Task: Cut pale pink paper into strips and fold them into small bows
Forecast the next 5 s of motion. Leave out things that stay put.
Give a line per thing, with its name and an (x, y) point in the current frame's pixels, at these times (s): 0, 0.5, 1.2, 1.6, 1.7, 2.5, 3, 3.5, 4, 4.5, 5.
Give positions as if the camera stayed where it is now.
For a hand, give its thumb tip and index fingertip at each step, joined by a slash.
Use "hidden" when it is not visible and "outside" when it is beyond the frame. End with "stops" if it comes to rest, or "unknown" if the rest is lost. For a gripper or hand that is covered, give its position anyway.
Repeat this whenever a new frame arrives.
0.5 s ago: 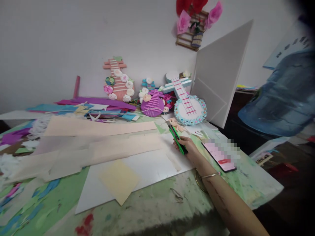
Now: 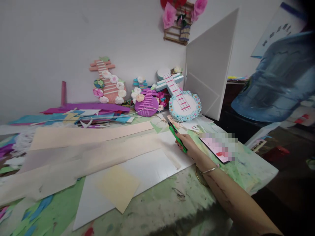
green utility knife: (178, 138) (180, 134) (178, 138) (182, 135) (182, 135) (173, 148) (181, 142) (179, 142) (178, 143) (176, 143) (175, 142)
long pale pink paper strip: (117, 152) (117, 152) (126, 138) (124, 140) (123, 142) (117, 144) (118, 145) stops
right hand: (174, 132)/(177, 141) (175, 137)/(178, 137) (171, 141)/(174, 139) (181, 140)/(181, 136) (181, 140)/(181, 137) (171, 158)/(174, 150) (184, 146)/(180, 142) (185, 144)/(180, 141) (184, 143)/(177, 141) (182, 143)/(175, 141) (181, 143)/(173, 141)

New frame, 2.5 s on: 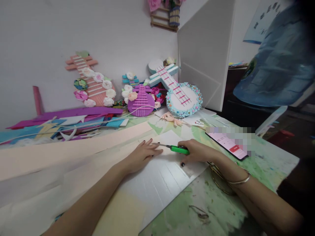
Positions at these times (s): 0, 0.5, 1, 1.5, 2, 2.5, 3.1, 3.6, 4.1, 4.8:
green utility knife: (180, 150) (188, 141) (186, 142) (184, 142) (183, 143) (181, 143) (178, 141) (177, 142) (182, 144) (180, 143)
long pale pink paper strip: (106, 164) (107, 164) (108, 163) (108, 165) (111, 163) (111, 164) (112, 163) (112, 163) (111, 163) (110, 164)
left hand: (154, 154)/(164, 152) (149, 152)/(156, 149) (149, 152)/(157, 149) (148, 152)/(157, 149) (148, 151)/(156, 149) (153, 150)/(158, 147) (153, 149)/(157, 147) (151, 149)/(157, 147) stops
right hand: (180, 163)/(181, 153) (191, 146)/(187, 141) (193, 143)/(186, 140) (191, 142)/(183, 140) (190, 142)/(181, 141) (188, 143)/(179, 141) (183, 139)/(175, 138) (182, 139)/(173, 139) (188, 141)/(178, 141) (188, 142)/(177, 141)

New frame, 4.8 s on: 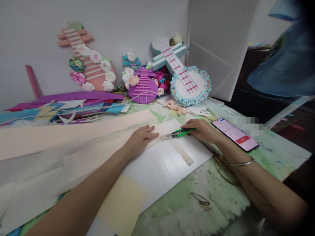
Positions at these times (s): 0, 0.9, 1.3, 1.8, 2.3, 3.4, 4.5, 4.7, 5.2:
green utility knife: (184, 132) (185, 134) (180, 135) (183, 136) (179, 136) stops
left hand: (152, 136)/(159, 134) (151, 136)/(158, 134) (149, 136)/(158, 134) (150, 136)/(159, 134) (149, 136)/(159, 134) (152, 135)/(159, 134) (153, 142)/(158, 133) (153, 142)/(158, 133) (156, 143)/(159, 133)
right hand: (192, 131)/(180, 130) (193, 133)/(181, 132) (187, 135)/(176, 133) (191, 135)/(180, 134) (185, 136)/(175, 133) stops

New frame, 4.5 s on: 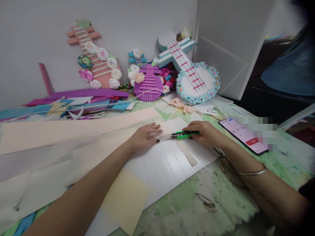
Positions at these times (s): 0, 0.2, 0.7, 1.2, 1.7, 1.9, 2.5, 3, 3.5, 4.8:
green utility knife: (185, 135) (185, 135) (184, 137) (180, 137) (183, 136) (181, 136) (179, 138) (181, 139) (180, 139) (177, 140)
left hand: (157, 140)/(162, 131) (158, 140)/(162, 131) (160, 142)/(163, 131) (154, 134)/(163, 132) stops
right hand: (192, 135)/(181, 133) (192, 136)/(181, 133) (190, 136)/(180, 133) (187, 136)/(175, 133) (191, 135)/(179, 132) (188, 136)/(176, 133) (187, 138)/(174, 135) (189, 138)/(177, 138) (189, 139)/(177, 138) (185, 140)/(174, 140)

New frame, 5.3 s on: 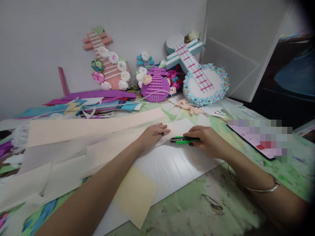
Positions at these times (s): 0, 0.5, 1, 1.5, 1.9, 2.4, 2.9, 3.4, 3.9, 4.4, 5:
right hand: (194, 141)/(181, 138) (195, 142)/(182, 138) (192, 142)/(180, 141) (190, 142)/(179, 141) (189, 143)/(180, 143) (191, 141)/(180, 140) (188, 142)/(179, 142) (187, 143)/(180, 144) (192, 143)/(182, 142) (190, 144)/(182, 144) (187, 143)/(178, 142)

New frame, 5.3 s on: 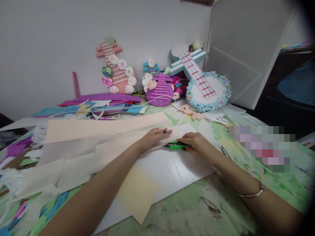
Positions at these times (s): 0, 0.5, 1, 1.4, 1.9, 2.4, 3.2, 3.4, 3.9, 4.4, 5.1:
green utility knife: (178, 146) (180, 146) (180, 145) (177, 146) (177, 149) (181, 150) (172, 147) (172, 148) (176, 152) (172, 148) (173, 153)
long pale pink paper strip: (128, 142) (127, 142) (124, 147) (121, 147) (121, 146) (121, 145) (119, 146) stops
left hand: (169, 132)/(174, 132) (167, 133)/(170, 131) (146, 147)/(155, 145) (146, 146)/(155, 145) (144, 147)/(155, 146) (145, 146)/(155, 144) (148, 146)/(154, 144) stops
right hand: (186, 146)/(176, 144) (188, 145)/(177, 142) (189, 144)/(177, 142) (187, 146)/(175, 143) (187, 149)/(175, 145) (190, 151)/(178, 147) (179, 145)/(167, 143) (179, 147)/(167, 144) (186, 153)/(173, 149) (179, 148)/(168, 146) (182, 153)/(170, 150)

